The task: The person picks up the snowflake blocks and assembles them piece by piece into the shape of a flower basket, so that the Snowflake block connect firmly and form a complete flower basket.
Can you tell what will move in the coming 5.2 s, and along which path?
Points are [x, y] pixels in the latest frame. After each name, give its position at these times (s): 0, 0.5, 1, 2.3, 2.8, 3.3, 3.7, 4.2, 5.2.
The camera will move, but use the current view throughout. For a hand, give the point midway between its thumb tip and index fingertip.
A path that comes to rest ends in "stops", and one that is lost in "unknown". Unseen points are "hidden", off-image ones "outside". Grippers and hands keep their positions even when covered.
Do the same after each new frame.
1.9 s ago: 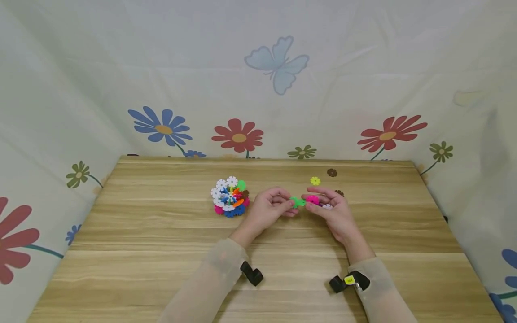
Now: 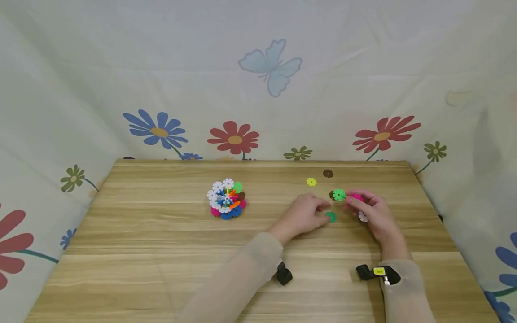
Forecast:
pink, purple and white snowflake block chain: [356, 197] [349, 198] [324, 202] [320, 204] [320, 208] [319, 205] [322, 215] [340, 213] [323, 221]
light green snowflake block: [339, 195] [331, 194] [307, 200] [302, 199] [299, 203] [300, 198] [309, 198] [331, 197] [312, 206]
dark green snowflake block: [331, 216] [319, 221] [293, 202] [292, 202] [292, 204] [293, 199] [300, 197] [323, 194] [303, 208]
yellow snowflake block: [311, 181] [311, 181] [311, 181] [311, 181] [311, 181] [311, 181] [311, 181] [311, 181] [285, 208]
left hand: [321, 211] [311, 219] [288, 206] [287, 204] [287, 207] [287, 202] [296, 197] [302, 179] [281, 206]
right hand: [336, 195] [327, 194] [303, 197] [296, 199] [293, 202] [295, 200] [304, 196] [324, 193] [299, 204]

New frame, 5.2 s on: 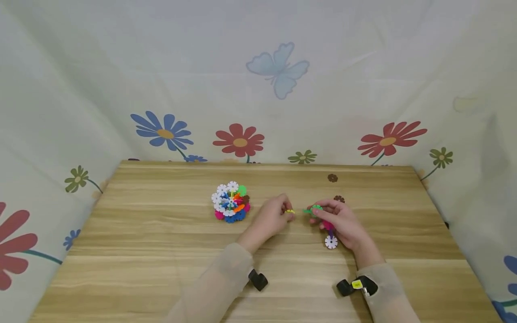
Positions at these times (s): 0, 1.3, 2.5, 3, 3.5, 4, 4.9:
pink, purple and white snowflake block chain: [328, 225] [328, 229] [329, 229] [360, 222] [390, 223] [365, 219] [330, 228]
light green snowflake block: [317, 210] [315, 212] [318, 210] [349, 204] [382, 203] [356, 200] [321, 218]
dark green snowflake block: [308, 212] [306, 214] [310, 213] [339, 207] [373, 204] [346, 201] [312, 214]
yellow snowflake block: [290, 212] [298, 213] [302, 213] [330, 206] [363, 200] [337, 198] [303, 213]
brown snowflake block: [339, 199] [339, 199] [339, 199] [339, 199] [338, 203] [309, 213] [299, 207]
left hand: [286, 210] [289, 210] [294, 209] [314, 198] [329, 205] [302, 215] [288, 208]
right hand: [304, 207] [301, 210] [303, 210] [331, 204] [365, 200] [340, 199] [302, 206]

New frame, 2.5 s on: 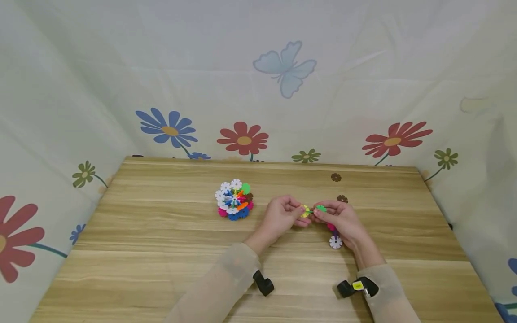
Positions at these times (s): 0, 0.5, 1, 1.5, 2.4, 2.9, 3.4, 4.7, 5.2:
pink, purple and white snowflake block chain: [332, 228] [363, 222] [393, 224] [368, 219] [333, 228] [336, 230] [337, 235] [334, 237] [340, 225]
light green snowflake block: [321, 209] [352, 204] [385, 203] [359, 200] [324, 217] [326, 211] [330, 219] [330, 219] [331, 209]
dark green snowflake block: [313, 212] [342, 206] [376, 204] [350, 201] [315, 213] [318, 211] [323, 213] [323, 213] [323, 207]
yellow snowflake block: [305, 212] [333, 205] [366, 200] [341, 198] [306, 212] [308, 210] [313, 208] [314, 207] [312, 203]
brown snowflake block: [343, 199] [343, 199] [341, 202] [312, 212] [303, 206] stops
left hand: [297, 207] [317, 197] [332, 204] [305, 214] [291, 207] [290, 207] [292, 205] [296, 209] [296, 210]
right hand: [306, 209] [334, 203] [368, 200] [343, 199] [305, 205] [306, 207] [309, 206] [307, 204] [314, 200]

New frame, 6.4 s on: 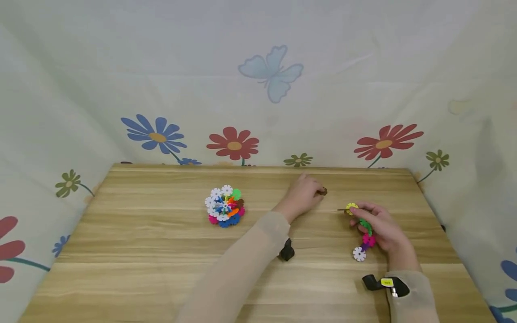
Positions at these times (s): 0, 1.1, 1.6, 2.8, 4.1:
pink, purple and white snowflake block chain: [368, 240] [317, 236] [316, 237] [311, 226] [306, 209]
light green snowflake block: [364, 223] [312, 221] [312, 222] [306, 208] [300, 195]
dark green snowflake block: hidden hidden hidden [298, 206] [290, 194]
yellow snowflake block: [351, 208] [299, 203] [298, 206] [289, 201] [280, 192]
brown snowflake block: [343, 210] [289, 207] [289, 208] [283, 205] [274, 197]
brown snowflake block: [322, 191] [273, 209] [279, 211] [275, 209] [268, 203]
left hand: [315, 192] [264, 209] [270, 210] [267, 207] [259, 202]
right hand: [340, 208] [288, 205] [285, 208] [292, 206] [292, 215]

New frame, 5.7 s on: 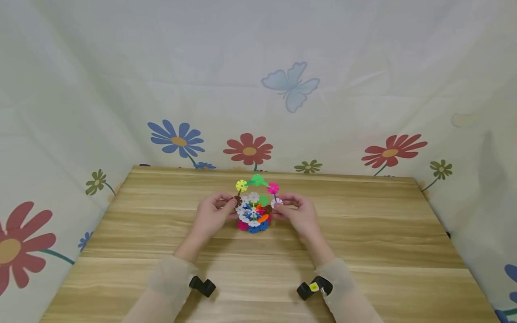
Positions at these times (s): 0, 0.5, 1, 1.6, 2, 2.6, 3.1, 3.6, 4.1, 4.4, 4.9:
multicolored snowflake block basket: [254, 214] [283, 216] [288, 218] stops
pink, purple and white snowflake block chain: [273, 188] [302, 189] [304, 193] [305, 197] [305, 199] [307, 198] [306, 196] [306, 198] [306, 201] stops
light green snowflake block: [258, 180] [287, 182] [288, 185] [288, 191] [289, 193] [289, 193] [289, 192] [290, 193] stops
dark green snowflake block: [250, 183] [278, 185] [279, 188] [279, 192] [281, 195] [281, 195] [281, 193] [281, 194] stops
yellow snowflake block: [242, 186] [270, 187] [270, 189] [270, 195] [271, 196] stops
brown snowflake block: [239, 193] [268, 194] [268, 196] [269, 200] [270, 201] stops
brown snowflake block: [238, 200] [266, 202] [266, 202] [268, 205] [269, 207] stops
left hand: [229, 201] [257, 203] [257, 201] [258, 204] [260, 205] [260, 205] [261, 206] stops
right hand: [268, 201] [297, 203] [300, 204] [302, 207] [302, 209] [303, 206] [302, 206] [302, 208] [301, 211] stops

